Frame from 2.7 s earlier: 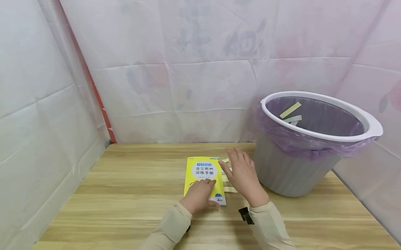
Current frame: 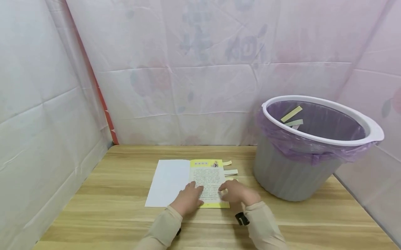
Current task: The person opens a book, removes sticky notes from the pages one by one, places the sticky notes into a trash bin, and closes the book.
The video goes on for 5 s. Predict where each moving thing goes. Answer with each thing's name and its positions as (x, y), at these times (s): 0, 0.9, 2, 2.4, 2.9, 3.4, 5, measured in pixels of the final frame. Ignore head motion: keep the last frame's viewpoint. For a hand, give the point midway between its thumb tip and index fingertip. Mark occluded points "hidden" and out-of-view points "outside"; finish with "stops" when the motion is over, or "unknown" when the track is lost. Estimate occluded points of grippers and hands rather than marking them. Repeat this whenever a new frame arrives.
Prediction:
yellow sticky strip: (224, 192) (221, 190) (222, 188) (223, 182) (233, 163) (250, 122) hidden

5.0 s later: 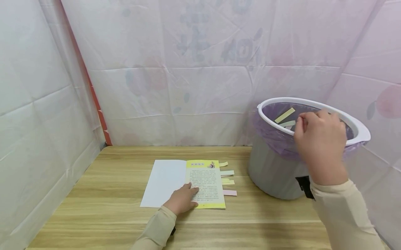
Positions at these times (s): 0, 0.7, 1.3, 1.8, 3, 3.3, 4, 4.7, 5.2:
right hand: (310, 119) (233, 162) (229, 170) (226, 171) (225, 187) (220, 182) (219, 195) (217, 202) (234, 191)

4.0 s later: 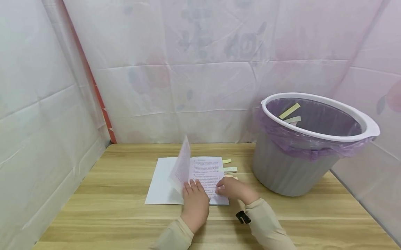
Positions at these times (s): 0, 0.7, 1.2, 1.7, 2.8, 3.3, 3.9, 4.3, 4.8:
pink sticky strip: (233, 190) (233, 190) (233, 190) (229, 188) hidden (223, 186) (226, 168) (258, 127) (304, 113)
right hand: (222, 192) (221, 200) (238, 188) (237, 192) (235, 189) (234, 188) (237, 172) (276, 129) (327, 116)

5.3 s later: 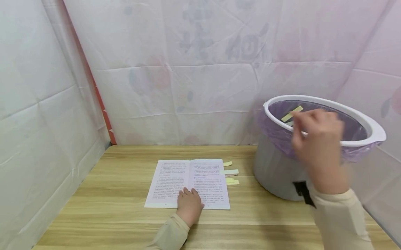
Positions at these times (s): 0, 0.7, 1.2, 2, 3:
pale green sticky strip: (231, 172) (224, 173) (224, 172) (226, 169) (307, 111)
right hand: (299, 119) (233, 176) (234, 175) (236, 167) (329, 112)

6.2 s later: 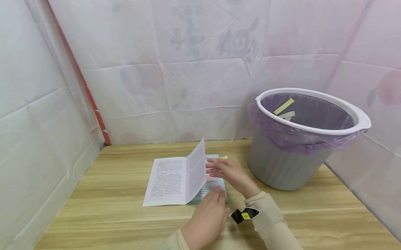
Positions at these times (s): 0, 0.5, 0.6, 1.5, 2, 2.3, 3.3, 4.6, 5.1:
pink square sticky note: (211, 177) (211, 177) (211, 177) (211, 177) (200, 174) (199, 174) (203, 165) (241, 122) (310, 101)
left hand: (231, 202) (209, 190) (206, 190) (199, 204) stops
right hand: (216, 162) (213, 173) (216, 184) (220, 201) (210, 179) (208, 179) (220, 166) (262, 125) (338, 101)

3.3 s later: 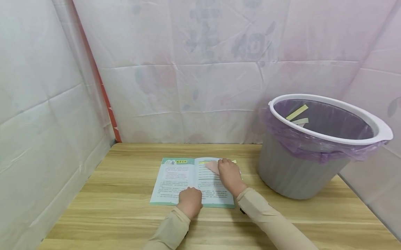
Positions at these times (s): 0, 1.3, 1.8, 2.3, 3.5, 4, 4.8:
pink square sticky note: (213, 167) (257, 125) (330, 106) hidden hidden hidden hidden
left hand: (205, 207) (204, 207) (204, 208) (205, 207) (205, 209) (205, 208) (234, 205)
right hand: (228, 169) (276, 130) (359, 108) (352, 116) (239, 183) (237, 181) (229, 170)

